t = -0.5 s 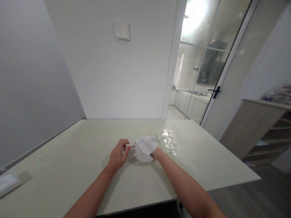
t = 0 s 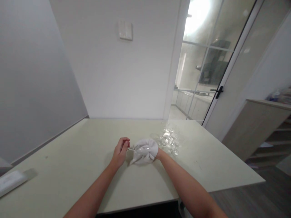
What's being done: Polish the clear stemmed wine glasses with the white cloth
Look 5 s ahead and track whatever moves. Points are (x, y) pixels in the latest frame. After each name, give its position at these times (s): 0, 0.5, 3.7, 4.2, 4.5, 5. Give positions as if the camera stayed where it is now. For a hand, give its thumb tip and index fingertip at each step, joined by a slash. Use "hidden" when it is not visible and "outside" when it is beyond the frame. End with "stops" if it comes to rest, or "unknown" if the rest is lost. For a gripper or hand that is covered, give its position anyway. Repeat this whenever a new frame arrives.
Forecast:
clear stemmed wine glass: (138, 149) (140, 151) (133, 141) (147, 139) (144, 142) (138, 148)
left hand: (127, 142)/(129, 141) (130, 144)/(132, 142) (122, 138)/(123, 143) (143, 156)/(145, 152) (134, 144)/(135, 146) (137, 150)/(134, 139)

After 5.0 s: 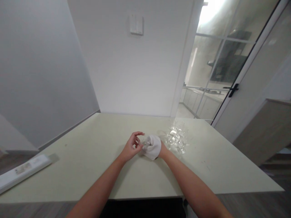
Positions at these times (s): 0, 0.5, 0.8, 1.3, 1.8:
left hand: (145, 145)/(142, 134) (145, 145)/(143, 135) (145, 146)/(145, 136) stops

